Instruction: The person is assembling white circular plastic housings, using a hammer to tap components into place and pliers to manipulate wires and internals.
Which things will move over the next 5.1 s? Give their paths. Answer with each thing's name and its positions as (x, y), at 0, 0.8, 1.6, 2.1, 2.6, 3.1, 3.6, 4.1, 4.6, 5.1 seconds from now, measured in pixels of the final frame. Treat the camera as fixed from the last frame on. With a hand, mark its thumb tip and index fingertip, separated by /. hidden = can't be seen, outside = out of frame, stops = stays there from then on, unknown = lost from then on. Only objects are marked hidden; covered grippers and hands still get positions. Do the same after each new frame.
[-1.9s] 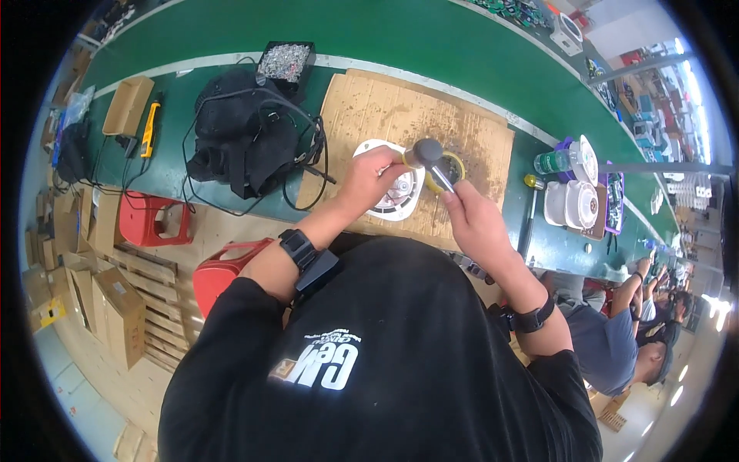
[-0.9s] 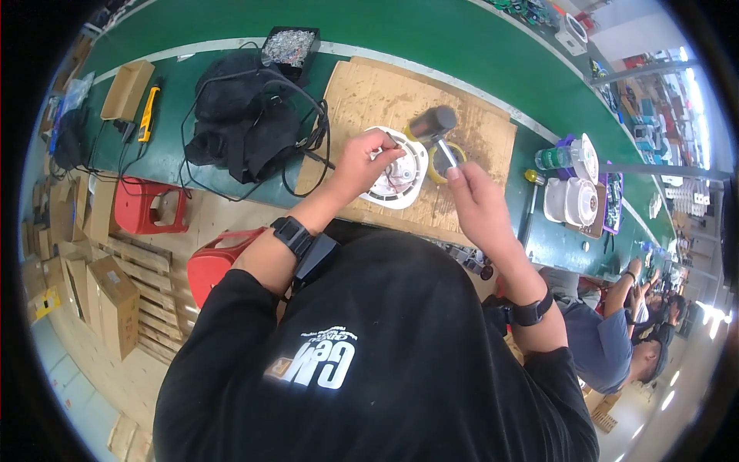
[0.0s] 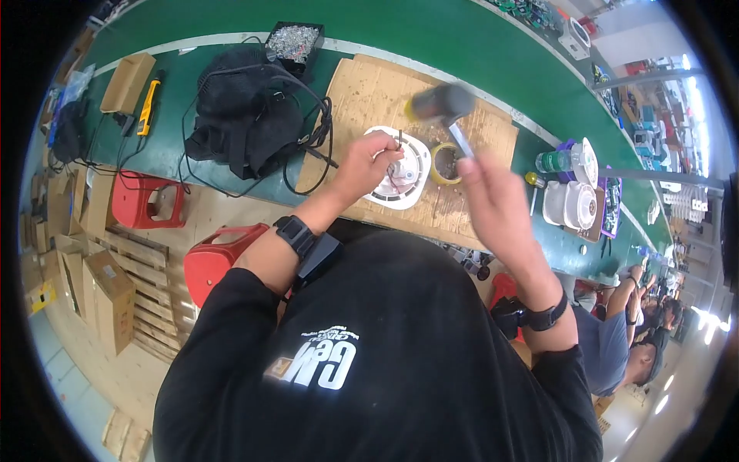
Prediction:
mallet with yellow-tipped steel head: (457, 134) (468, 143) (470, 152) (498, 161) (512, 189) stops
L-shaped metal hex key: (400, 144) (407, 150) (408, 148) (392, 142) (393, 101) (382, 112) stops
white plastic fan housing: (397, 170) (397, 170) (397, 170) (397, 170) (397, 170) (397, 170) (393, 166) (401, 162) (402, 156) (405, 111)
left hand: (397, 153)/(392, 153) (402, 159)/(398, 158) (402, 156)/(401, 155) (394, 149)/(395, 148) (392, 98)/(395, 98) (374, 128)/(376, 120) (368, 200)/(379, 193) (373, 210)/(386, 202) (371, 208)/(380, 187) (391, 151)/(377, 116)
right hand: (465, 163)/(471, 176) (472, 171)/(481, 181) (474, 176)/(481, 189) (493, 183)/(494, 193) (510, 204)/(514, 195) (497, 210)/(500, 202) (421, 190)/(416, 191) (434, 192)/(422, 200) (436, 192)/(434, 182) (508, 181)/(491, 152)

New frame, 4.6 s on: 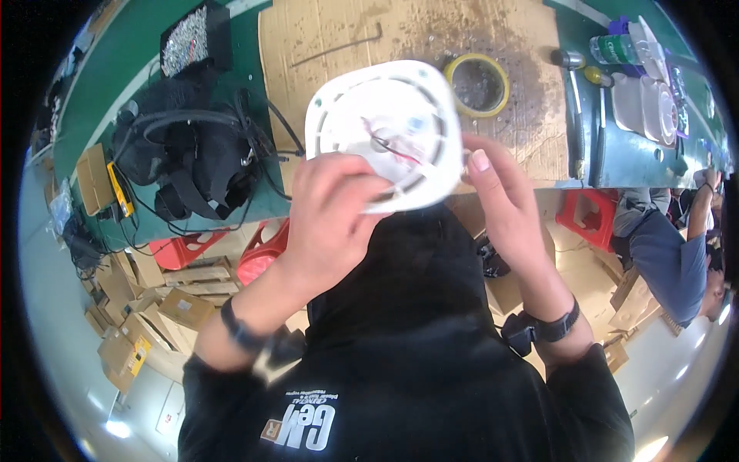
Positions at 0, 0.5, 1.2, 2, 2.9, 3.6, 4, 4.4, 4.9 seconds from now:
white plastic fan housing: (383, 136) (335, 68) (338, 25) outside outside outside outside outside (490, 62)
white plastic ring with wire: hidden (581, 111) outside hidden hidden hidden hidden hidden hidden
white fan impeller: hidden (404, 79) (414, 55) outside outside outside outside outside outside
left hand: (379, 210)/(375, 184) (351, 152)/(308, 90) (367, 138)/(299, 80) (422, 14)/(363, 1) outside outside (172, 75)/(221, 28) (208, 75)/(260, 30) (462, 126)/(476, 106)
right hand: (467, 161)/(460, 136) (589, 133)/(538, 63) outside (503, 42)/outside (429, 27)/outside outside outside outside outside

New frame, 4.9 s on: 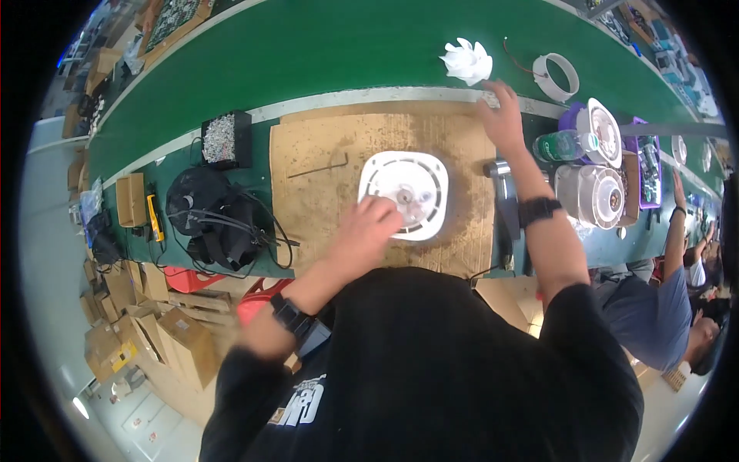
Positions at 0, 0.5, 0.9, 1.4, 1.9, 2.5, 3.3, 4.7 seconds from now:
mallet with yellow-tipped steel head: (503, 199) (503, 199) (503, 199) (503, 199) (505, 213) (446, 313) (428, 285) (510, 233)
L-shaped metal hex key: (321, 169) (321, 169) (317, 140) (395, 190) (406, 190) (417, 191) (415, 199) (326, 181)
white plastic fan housing: (404, 195) (411, 213) (411, 213) (411, 213) (411, 213) (411, 213) (411, 213) (415, 187)
left hand: (390, 235)/(398, 223) (350, 195)/(350, 186) (325, 147)/(321, 140) (399, 188)/(399, 187) (412, 196)/(410, 193) (419, 197)/(415, 197) (414, 201)/(411, 202) (403, 212)/(362, 167)
right hand: (480, 102)/(486, 84) (509, 222)/(518, 214) (505, 215)/(513, 208) (509, 214)/(516, 205) (514, 209)/(522, 204) (491, 248)/(495, 252) (469, 265)/(477, 267) (428, 233)/(429, 218)

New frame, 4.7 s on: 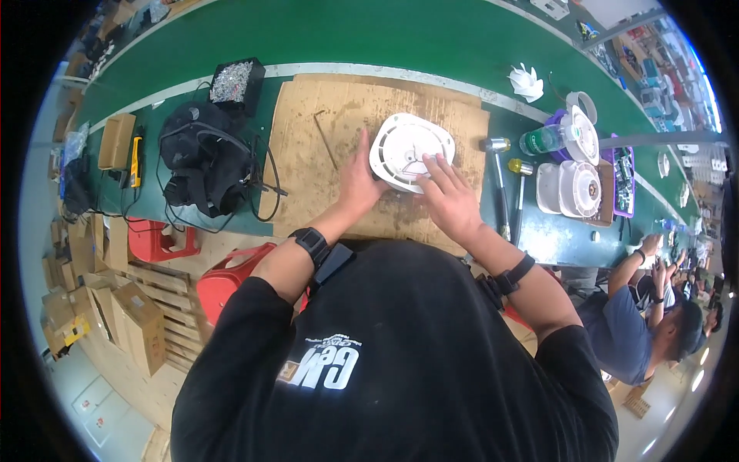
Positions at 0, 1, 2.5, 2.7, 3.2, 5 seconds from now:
white plastic fan housing: (412, 152) (482, 110) (491, 48) stops
yellow tape roll: hidden (403, 169) (403, 169) (403, 169) (403, 169) (442, 162)
left hand: (395, 180)/(364, 128) (328, 161)/(319, 133) (323, 132)/(313, 141) (322, 132)/(316, 140) (429, 161)/(432, 152) (317, 199)/(315, 191)
right hand: (421, 195)/(424, 178) (510, 131)/(506, 124) (519, 203)/(514, 201) (512, 212)/(507, 209) (494, 204)/(484, 201) (438, 181)/(465, 149)

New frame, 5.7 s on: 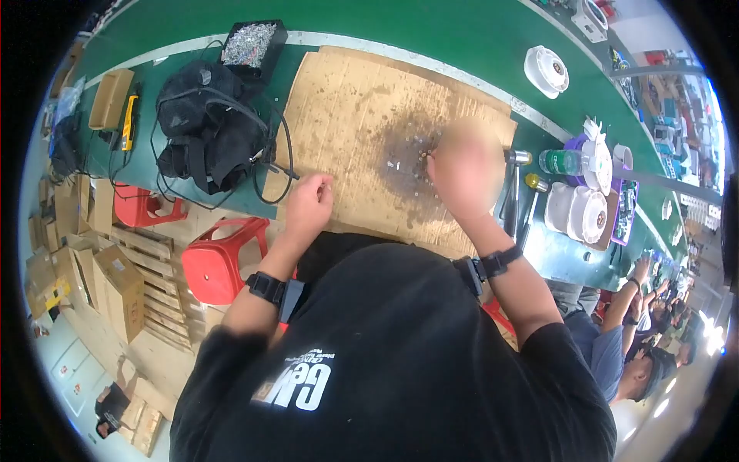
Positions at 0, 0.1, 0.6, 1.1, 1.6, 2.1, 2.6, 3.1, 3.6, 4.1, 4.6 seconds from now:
yellow tape roll: (468, 165) (469, 165) (469, 165) (469, 165) (469, 165) (468, 160) (437, 157) (432, 164) stops
left hand: (328, 186)/(327, 179) (328, 186)/(328, 179) (314, 185)/(315, 179) (311, 178)/(310, 174) (318, 177)/(315, 172) (332, 194)/(330, 171) (330, 201)/(328, 175) (298, 191)/(292, 175) (302, 203)/(293, 205) (298, 196)/(286, 212) (285, 194)/(270, 209)
right hand: (433, 162)/(440, 154) (426, 157)/(434, 152) (419, 156)/(427, 150) (639, 218)/(644, 213) (626, 231)/(625, 229) (435, 181)/(488, 133) (427, 178)/(470, 129) (461, 190)/(465, 182) (469, 230)/(473, 248) (475, 238)/(478, 244) (470, 231)/(473, 238)

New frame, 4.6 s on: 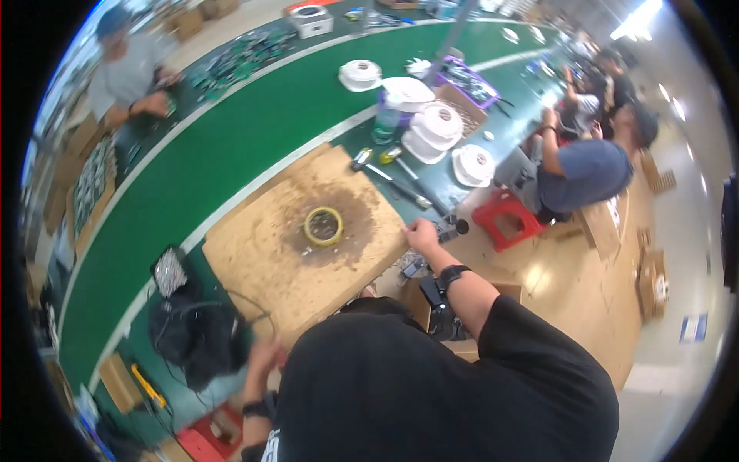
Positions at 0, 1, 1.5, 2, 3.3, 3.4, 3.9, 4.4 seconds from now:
white plastic fan housing: (473, 165) (472, 168) (456, 175) (374, 243) (344, 241) (336, 243) (318, 221) (323, 197)
left hand: (280, 335)/(282, 353) (276, 341)/(281, 356) (323, 283)/(322, 284) (303, 241)/(358, 216) (330, 246)/(315, 226) (324, 245)/(308, 228) (315, 207)/(298, 205) (323, 178)/(303, 185)
right hand: (403, 230)/(411, 231) (464, 174)/(500, 159) (451, 191)/(484, 160) (388, 302)/(435, 188) (411, 238)/(402, 212) (434, 225)/(422, 209) (496, 139)/(500, 135) (484, 115)/(497, 106)

